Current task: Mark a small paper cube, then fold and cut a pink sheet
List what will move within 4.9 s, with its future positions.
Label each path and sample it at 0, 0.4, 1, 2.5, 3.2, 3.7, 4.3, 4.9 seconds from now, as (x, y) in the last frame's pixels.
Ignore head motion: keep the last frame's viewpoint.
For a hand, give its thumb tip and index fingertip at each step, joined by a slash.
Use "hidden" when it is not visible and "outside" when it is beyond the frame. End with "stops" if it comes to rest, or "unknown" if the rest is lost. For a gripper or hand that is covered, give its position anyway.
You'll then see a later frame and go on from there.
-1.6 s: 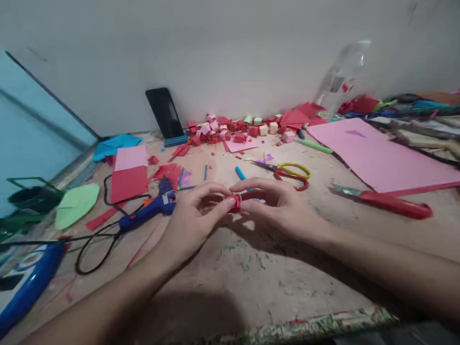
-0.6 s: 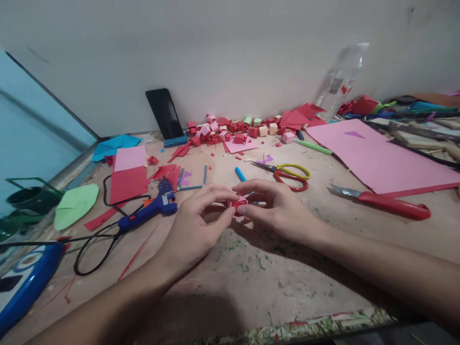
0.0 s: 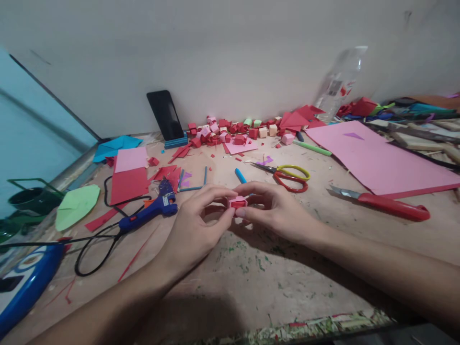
left hand: (236, 208)/(241, 203) (234, 210)/(239, 193) (235, 210)/(239, 197) (238, 211)/(236, 198) (234, 204)/(238, 198) (232, 206)/(238, 202) (234, 207)/(234, 205) (234, 207)/(232, 206)
right hand: (233, 214)/(230, 201) (234, 213)/(229, 197) (235, 214)/(229, 192) (236, 207)/(229, 191) (237, 206)/(230, 192) (238, 204)/(232, 196) (239, 212)/(228, 200) (238, 212)/(227, 199)

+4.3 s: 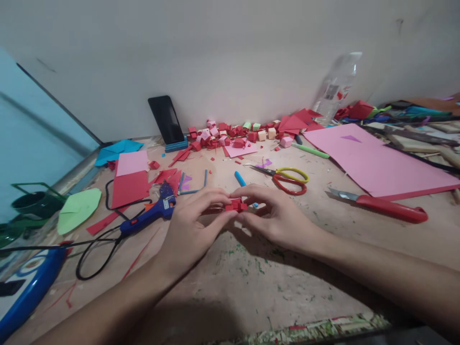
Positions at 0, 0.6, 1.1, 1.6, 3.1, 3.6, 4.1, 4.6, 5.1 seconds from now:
left hand: (234, 210)/(233, 208) (233, 210)/(232, 209) (238, 215)/(237, 199) (227, 210)/(236, 203) (228, 214)/(236, 213) (231, 213)/(238, 207) (234, 215)/(239, 216) (236, 218)/(241, 213) (232, 214)/(243, 206)
right hand: (239, 215)/(227, 203) (237, 215)/(227, 203) (237, 214)/(229, 199) (235, 224)/(226, 192) (235, 223)/(226, 202) (235, 217)/(228, 199) (236, 215)/(229, 205) (234, 214)/(228, 206) (235, 209)/(226, 195)

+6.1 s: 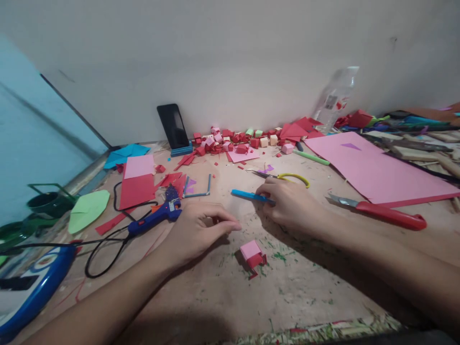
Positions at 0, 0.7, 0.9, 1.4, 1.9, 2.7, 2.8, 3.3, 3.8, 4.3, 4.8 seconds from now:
blue pen: (252, 196) (260, 205) (261, 199) (262, 197) (260, 201) (259, 203) (262, 203) (262, 201) (268, 193) (276, 187) (273, 189)
translucent blue pen cap: hidden (235, 224) (240, 214) (240, 212) (235, 213) (234, 215) (237, 215) (235, 214) (224, 211) stops
left hand: (239, 222)/(238, 233) (243, 227)/(238, 233) (244, 221)/(242, 232) (245, 216)/(243, 229) (247, 220)/(249, 234) (244, 222)/(243, 237) (244, 222)/(243, 237) (244, 220)/(243, 235) (236, 214)/(235, 219) (244, 226)/(240, 217) (259, 266)/(264, 248)
right hand: (268, 204)/(258, 201) (237, 220)/(243, 223) (241, 210)/(246, 218) (241, 207)/(252, 219) (237, 215)/(240, 217) (238, 217)/(239, 219) (238, 217)/(239, 219) (239, 214)/(239, 213) (246, 195)/(249, 201) (253, 188)/(255, 191) (249, 191)/(252, 194)

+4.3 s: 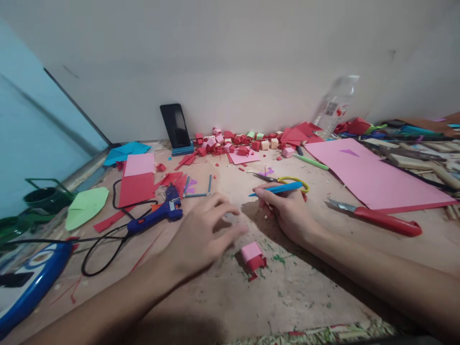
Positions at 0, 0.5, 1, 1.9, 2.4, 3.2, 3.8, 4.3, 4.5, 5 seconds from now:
small pink and red paper cube: (253, 257) (253, 255) (240, 228) (236, 216) (231, 212) stops
blue pen: (277, 190) (274, 191) (273, 191) (274, 192) (275, 196) (265, 216) (261, 217) stops
left hand: (245, 227)/(241, 219) (259, 268)/(264, 250) (239, 234)/(254, 223) (235, 220)/(242, 211) (231, 215)/(236, 206) (228, 214)/(234, 207) stops
right hand: (254, 190)/(256, 193) (251, 193)/(253, 196) (252, 191)/(253, 194) (254, 190)/(253, 194) (255, 195)/(253, 194) (245, 216)/(237, 214) stops

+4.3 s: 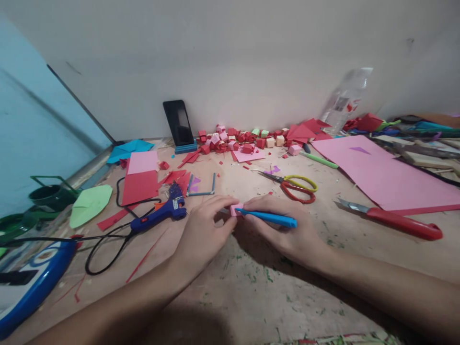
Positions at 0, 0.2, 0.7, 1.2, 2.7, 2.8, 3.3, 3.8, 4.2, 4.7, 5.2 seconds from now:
right hand: (249, 218)/(239, 215) (249, 219)/(238, 216) (250, 218)/(241, 215) (250, 218)/(241, 217) (252, 213)/(245, 215) (252, 212)/(245, 215) (252, 213)/(245, 216) (253, 213)/(247, 216) (253, 212)/(248, 213) (251, 217)/(243, 217) (251, 218)/(243, 219)

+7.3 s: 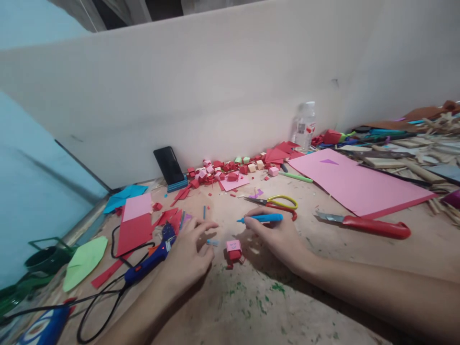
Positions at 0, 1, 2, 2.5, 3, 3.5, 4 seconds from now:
small pink and red paper cube: (234, 250) (234, 250) (234, 250) (234, 250) (232, 264) hidden hidden
blue pen: (262, 218) (244, 235) (212, 269) (243, 229) (227, 234) stops
translucent blue pen cap: (212, 242) (221, 233) (224, 229) (226, 227) (212, 231) stops
left hand: (209, 244)/(218, 229) (220, 237)/(222, 234) (202, 237)/(214, 231) (201, 224)/(205, 224) (215, 236)/(221, 242) (218, 235)/(223, 240) (220, 238)/(226, 244)
right hand: (246, 221)/(245, 224) (240, 237)/(233, 236) (228, 264)/(215, 267) (246, 228)/(238, 227) (231, 267)/(225, 274) (244, 211)/(240, 203) (242, 211)/(236, 214)

